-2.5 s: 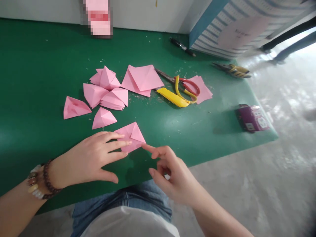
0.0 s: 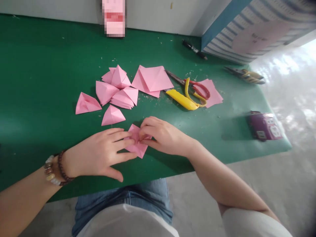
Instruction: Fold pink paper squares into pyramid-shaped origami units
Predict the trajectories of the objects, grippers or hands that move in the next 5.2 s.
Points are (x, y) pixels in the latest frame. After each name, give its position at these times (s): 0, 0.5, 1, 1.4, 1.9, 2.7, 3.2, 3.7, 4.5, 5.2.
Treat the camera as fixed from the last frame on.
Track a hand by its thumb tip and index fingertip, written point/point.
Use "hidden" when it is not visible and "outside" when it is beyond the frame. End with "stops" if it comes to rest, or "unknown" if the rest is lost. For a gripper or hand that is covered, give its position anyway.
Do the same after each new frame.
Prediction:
folded pink origami paper: (139, 141) (137, 140) (136, 139) (136, 138) (138, 140) (138, 139) (137, 139) (138, 138) (140, 137) (137, 127)
left hand: (121, 176)/(136, 154) (130, 182)/(143, 156) (129, 180)/(143, 155) (130, 179)/(143, 156) (131, 178)/(143, 156) (130, 180)/(144, 158) (130, 181)/(143, 159) (134, 153)/(142, 149) (136, 137)/(143, 132) (137, 126)/(130, 129)
right hand: (142, 139)/(141, 142) (143, 138)/(141, 140) (143, 137)/(142, 139) (144, 137)/(142, 140) (149, 143)/(148, 146) (154, 154)/(152, 154) (166, 147)/(166, 146) (147, 137)/(143, 131) (152, 122)/(149, 124) (149, 126)/(143, 124)

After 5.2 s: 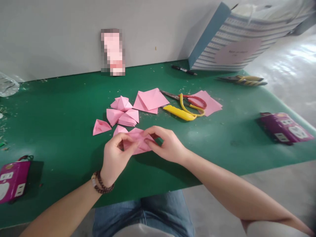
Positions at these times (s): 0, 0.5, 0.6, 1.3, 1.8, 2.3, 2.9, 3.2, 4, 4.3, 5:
folded pink origami paper: (139, 141) (142, 140) (141, 140) (139, 139) (140, 143) (141, 150) (145, 147) stops
left hand: (139, 140)/(133, 143) (131, 147)/(139, 133) (130, 146)/(138, 133) (135, 142)/(134, 130) (136, 144)/(129, 126) (133, 139)/(132, 141) (134, 147)/(140, 140) (136, 148)/(140, 135) (136, 145)/(139, 134) (139, 146)/(142, 133) (134, 142)/(138, 135)
right hand: (149, 140)/(143, 138) (145, 138)/(143, 131) (143, 145)/(142, 131) (150, 142)/(140, 128) (148, 148)/(134, 139) (148, 152)/(139, 146) (149, 147)/(142, 142) (149, 147)/(140, 144) (151, 146)/(139, 142) (152, 144)/(140, 142) (151, 151)/(141, 138)

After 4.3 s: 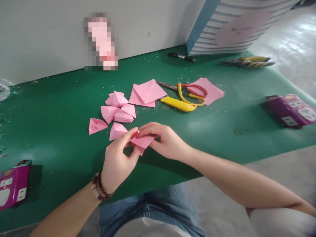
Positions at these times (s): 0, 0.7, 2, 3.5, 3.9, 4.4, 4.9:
folded pink origami paper: (142, 142) (142, 142) (143, 145) (133, 157) (131, 162) (130, 164) (136, 164)
left hand: (136, 143)/(138, 129) (131, 139)/(134, 131) (133, 144)/(135, 135) (138, 150)/(136, 144) (142, 157)/(134, 146) (139, 154)/(135, 151) (135, 153)/(139, 152)
right hand: (150, 140)/(136, 139) (149, 146)/(137, 134) (142, 145)/(138, 135) (144, 152)/(145, 147) (144, 156)/(143, 151) (144, 158)/(144, 151) (142, 149)/(143, 148)

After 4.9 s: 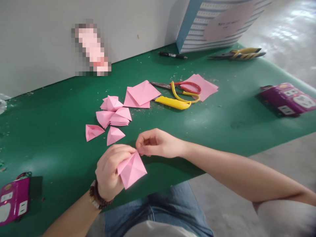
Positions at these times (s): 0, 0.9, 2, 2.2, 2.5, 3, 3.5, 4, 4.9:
folded pink origami paper: (132, 169) (128, 162) (131, 148) (138, 146) (139, 149) (138, 161) (139, 163) (139, 165) (136, 160)
left hand: (132, 157)/(134, 156) (135, 154)/(128, 148) (129, 146)/(125, 135) (137, 152)/(130, 136) (124, 147)/(130, 142) (129, 151)/(129, 158) (130, 151)/(131, 159) (130, 153)/(130, 161) (126, 147)/(131, 156)
right hand: (138, 152)/(139, 152) (136, 151)/(139, 147) (138, 142)/(130, 130) (140, 135)/(132, 131) (144, 134)/(134, 137) (135, 150)/(128, 148) (137, 149)/(131, 149) (139, 151)/(132, 152) (138, 152)/(129, 149)

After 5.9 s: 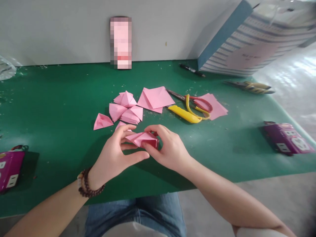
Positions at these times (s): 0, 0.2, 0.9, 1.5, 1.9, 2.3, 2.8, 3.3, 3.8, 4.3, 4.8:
folded pink origami paper: (143, 139) (138, 138) (138, 145) (138, 142) (141, 144) (132, 131) (140, 132) (138, 143) (141, 150) (141, 149) (135, 138)
left hand: (146, 150)/(136, 127) (134, 140)/(131, 128) (130, 139)/(130, 135) (134, 139)/(134, 139) (137, 141)/(137, 139) (133, 129)/(131, 126) (139, 135)/(134, 129) (138, 138)/(138, 136) (140, 145)/(142, 139) (137, 145)/(143, 139) (136, 134)/(133, 131)
right hand: (147, 142)/(145, 134) (141, 148)/(139, 131) (145, 133)/(137, 136) (145, 137)/(142, 138) (149, 138)/(147, 140) (150, 128)/(144, 119) (141, 140)/(140, 119) (150, 141)/(147, 138) (143, 142)/(139, 136) (145, 143)/(139, 140) (142, 139)/(145, 133)

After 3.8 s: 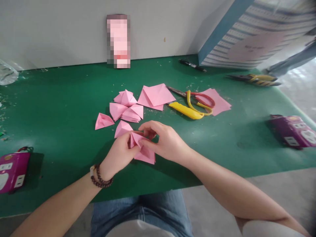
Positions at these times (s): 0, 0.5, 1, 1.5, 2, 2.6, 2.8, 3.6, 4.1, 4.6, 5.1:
folded pink origami paper: (142, 148) (142, 147) (136, 136) (146, 150) (143, 142) (145, 140) (146, 141) (145, 140) (140, 140) (138, 139) (137, 139)
left hand: (141, 144)/(143, 138) (138, 143)/(144, 138) (137, 132)/(134, 129) (145, 143)/(145, 141) (140, 134)/(139, 137) (139, 131)/(140, 131) (138, 132)/(141, 132) (142, 138)/(143, 135) (138, 141)/(137, 131) (137, 139)/(139, 134) (135, 140)/(136, 133)
right hand: (144, 140)/(140, 134) (146, 141)/(140, 138) (143, 137)/(146, 131) (151, 140)/(148, 142) (148, 136)/(144, 130) (148, 130)/(144, 129) (154, 133)/(143, 134) (148, 135)/(146, 137) (145, 139)/(145, 138) (142, 140)/(141, 139) (142, 140)/(139, 137)

